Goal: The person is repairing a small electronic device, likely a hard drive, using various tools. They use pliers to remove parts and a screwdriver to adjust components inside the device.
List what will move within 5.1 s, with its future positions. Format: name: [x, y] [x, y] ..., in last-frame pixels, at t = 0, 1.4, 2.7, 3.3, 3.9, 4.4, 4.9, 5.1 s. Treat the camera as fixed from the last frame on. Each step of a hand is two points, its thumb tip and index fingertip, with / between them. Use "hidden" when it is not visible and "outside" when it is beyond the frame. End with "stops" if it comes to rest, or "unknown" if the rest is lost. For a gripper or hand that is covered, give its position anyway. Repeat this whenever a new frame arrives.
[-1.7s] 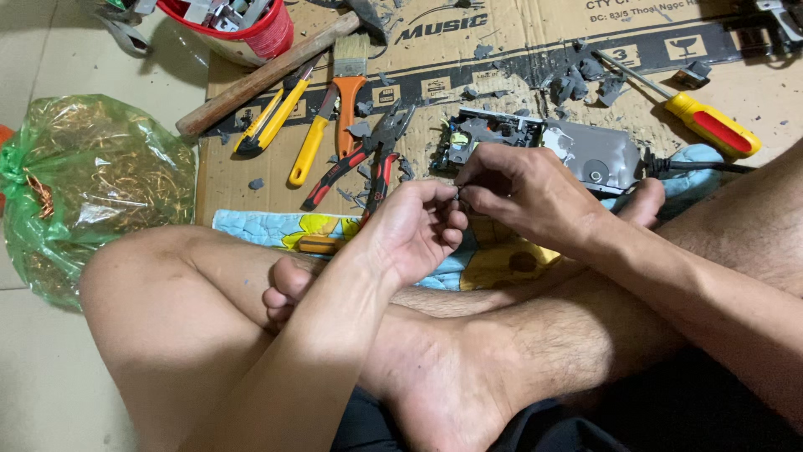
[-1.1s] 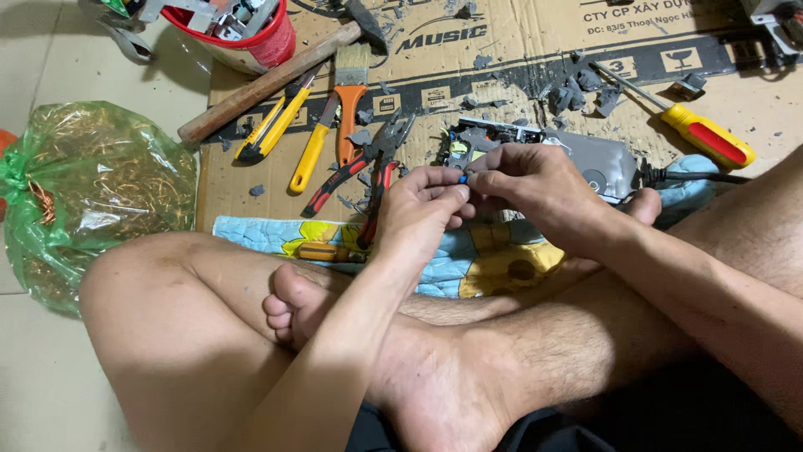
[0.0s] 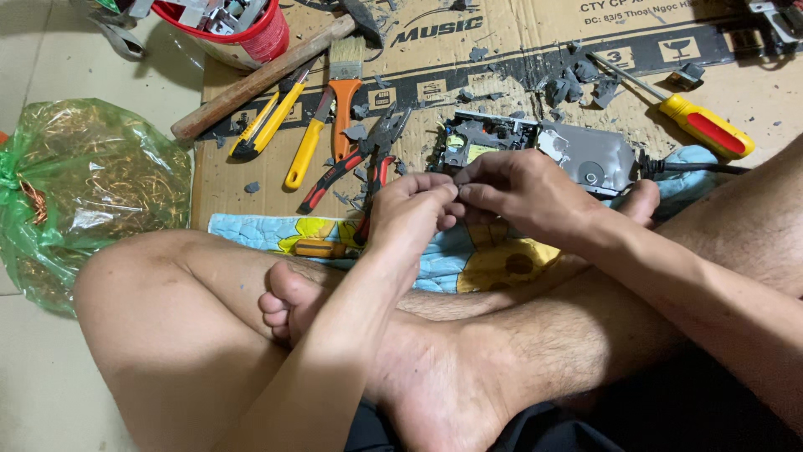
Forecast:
red and black pliers: [369, 152] [369, 152] [369, 152] [369, 152] [369, 152] [366, 150] [348, 150] [314, 122]
left hand: [451, 188]/[452, 184] [457, 189]/[455, 182] [454, 179]/[449, 170] [386, 155]/[368, 147] [369, 177]/[366, 174] [386, 202]/[354, 161] [355, 185]/[329, 151] [328, 162]/[303, 130]
right hand: [464, 192]/[459, 195] [474, 170]/[469, 186] [467, 169]/[465, 164] [462, 197]/[458, 197] [478, 160]/[497, 117] [475, 187]/[495, 133] [455, 191]/[492, 130] [456, 191]/[492, 130]

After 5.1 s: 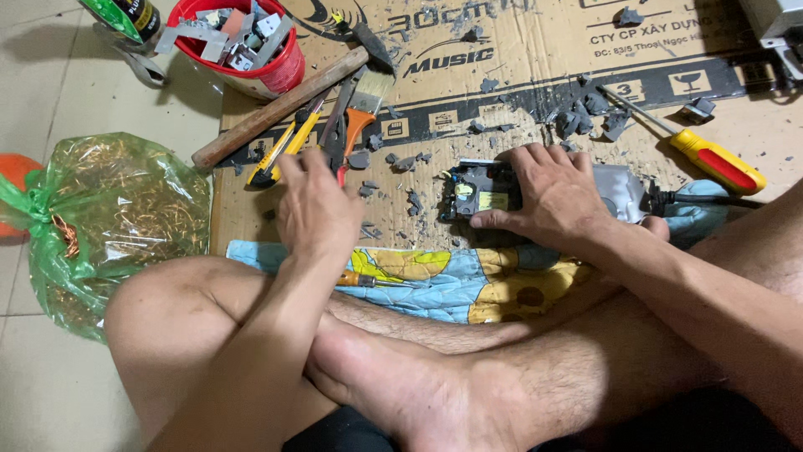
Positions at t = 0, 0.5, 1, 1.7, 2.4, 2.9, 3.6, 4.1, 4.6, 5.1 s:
red and black pliers: [330, 157] [330, 168] [330, 168] [330, 168] [330, 168] [330, 168] [330, 168] [330, 168] [332, 161] [323, 192]
small amber-handled screwdriver: [365, 280] [382, 262] [429, 183] hidden hidden hidden [375, 189] [376, 184] [400, 221] [400, 221]
opened gray electronic device with cable: [547, 193] [543, 192] [546, 193] [549, 193] [549, 193] [549, 194] [544, 212] stops
left hand: [343, 194]/[319, 162] [376, 261]/[389, 248] [426, 203]/[433, 197] [493, 212]/[478, 216] [460, 220]/[458, 216] [449, 207]/[447, 197] [440, 213]/[442, 205] [413, 197]/[413, 201] [374, 189]/[354, 186] [319, 207]/[303, 194]
right hand: [467, 221]/[503, 159] [469, 223]/[504, 164] [467, 222]/[504, 164] [502, 205]/[508, 173] [474, 219]/[506, 161] [465, 215]/[504, 162] [476, 264]/[495, 189] stops

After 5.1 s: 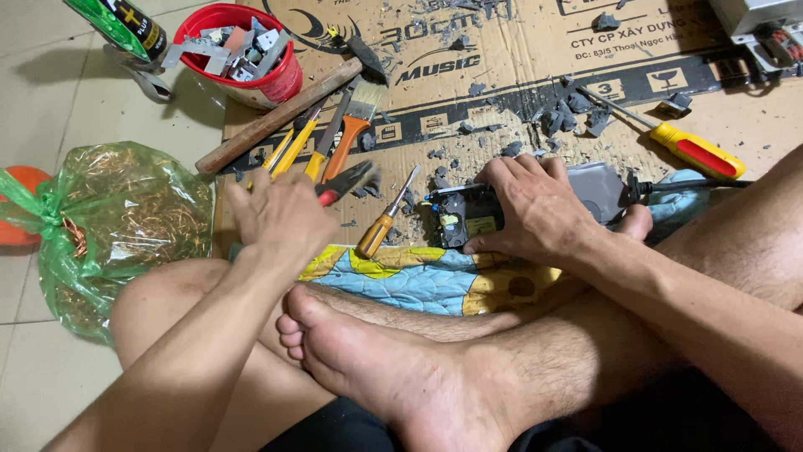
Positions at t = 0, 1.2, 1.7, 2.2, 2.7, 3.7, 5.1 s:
red and black pliers: [321, 195] [376, 226] [382, 228] [391, 231] [396, 236] [441, 199] [406, 230]
opened gray electronic device with cable: [529, 205] [529, 205] [529, 206] [532, 208] [535, 201] [535, 189] [527, 193]
tiny blue component: [434, 207] [434, 207] [434, 207] [434, 207] [442, 188] [465, 119] hidden
left hand: [318, 207]/[302, 196] [368, 239]/[360, 221] [380, 245]/[365, 230] [398, 255]/[382, 255] [421, 249]/[410, 266] [472, 207]/[474, 227] [408, 244]/[399, 237]
right hand: [466, 256]/[484, 182] [467, 255]/[483, 182] [466, 256]/[483, 180] [492, 251]/[487, 191] [483, 241]/[499, 177] [476, 227]/[492, 168] [489, 189]/[485, 181]

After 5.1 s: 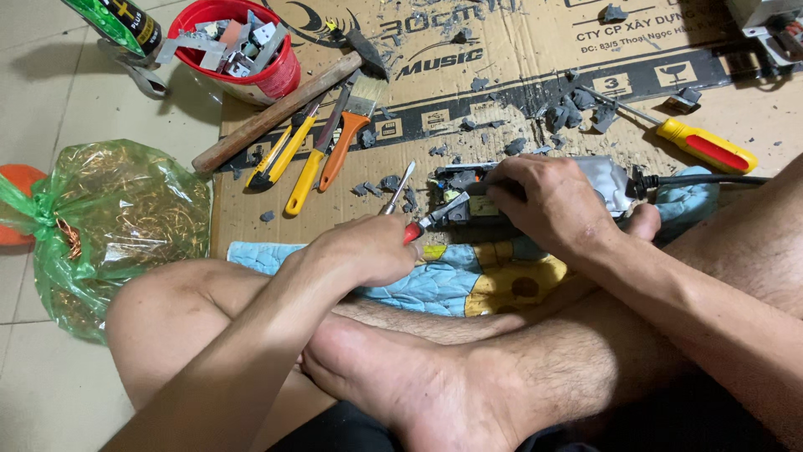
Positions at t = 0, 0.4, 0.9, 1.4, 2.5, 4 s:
red and black pliers: [409, 232] [399, 224] [328, 206] [319, 227] [319, 227] [330, 220]
opened gray electronic device with cable: [533, 191] [533, 191] [533, 191] [533, 191] [533, 191] [549, 185]
left hand: [411, 246]/[402, 238] [376, 242]/[384, 214] [328, 225]/[318, 194] [409, 206]/[397, 195] [458, 227]/[460, 202] [335, 239]/[317, 213]
right hand: [494, 189]/[490, 180] [491, 195]/[489, 183] [456, 217]/[456, 210] [473, 204]/[473, 199] [467, 211]/[478, 214] [498, 241]/[485, 165]

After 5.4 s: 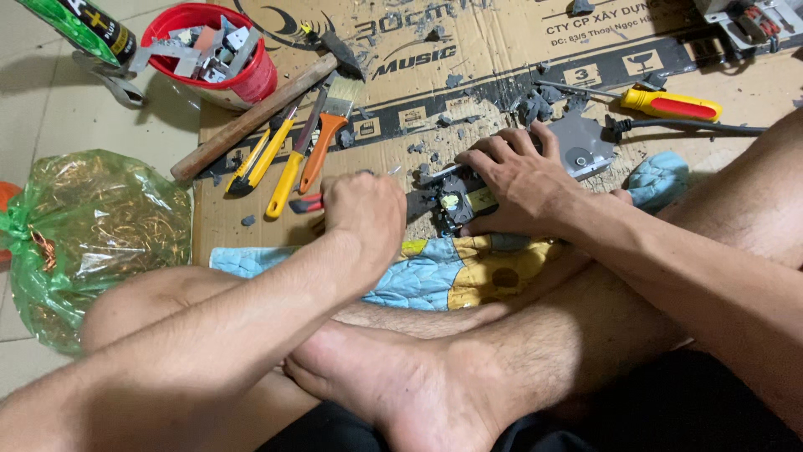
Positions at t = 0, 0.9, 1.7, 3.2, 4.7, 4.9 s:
red and black pliers: [391, 205] [382, 220] [380, 214] [377, 211] [381, 205] [382, 205]
left hand: [382, 208]/[377, 224] [380, 241]/[361, 239] [372, 218]/[362, 216] [365, 229]/[352, 224] [368, 214]/[350, 209] [368, 214]/[352, 211]

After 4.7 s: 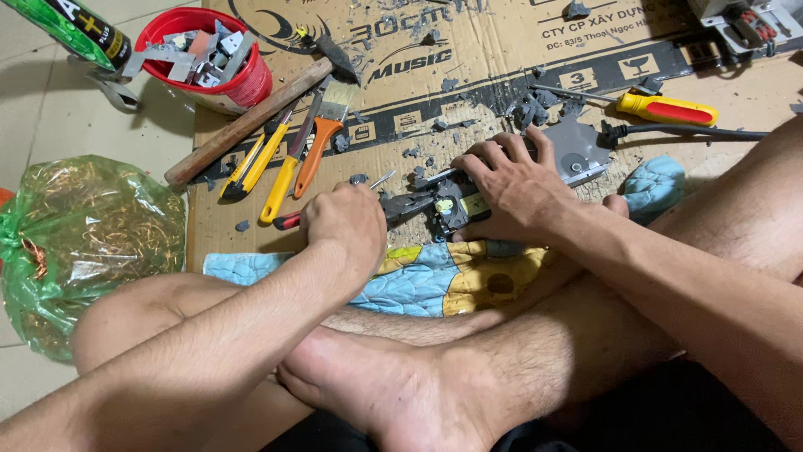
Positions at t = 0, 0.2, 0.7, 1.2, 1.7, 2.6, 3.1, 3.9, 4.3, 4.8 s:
red and black pliers: [376, 211] [377, 211] [380, 222] [388, 242] [390, 222] [352, 218] [352, 218] [363, 213] [355, 208] [372, 191]
left hand: [363, 220]/[346, 214] [363, 220]/[348, 216] [370, 227]/[358, 235] [419, 248]/[408, 252] [400, 241]/[387, 243] [419, 192]/[428, 185] [423, 196]/[427, 192] [374, 240]/[342, 215] [345, 222]/[350, 203] [363, 197]/[356, 179]
right hand: [457, 232]/[466, 168] [455, 236]/[466, 171] [459, 234]/[473, 171] [458, 238]/[466, 168] [479, 197]/[474, 155] [456, 233]/[468, 162] stops

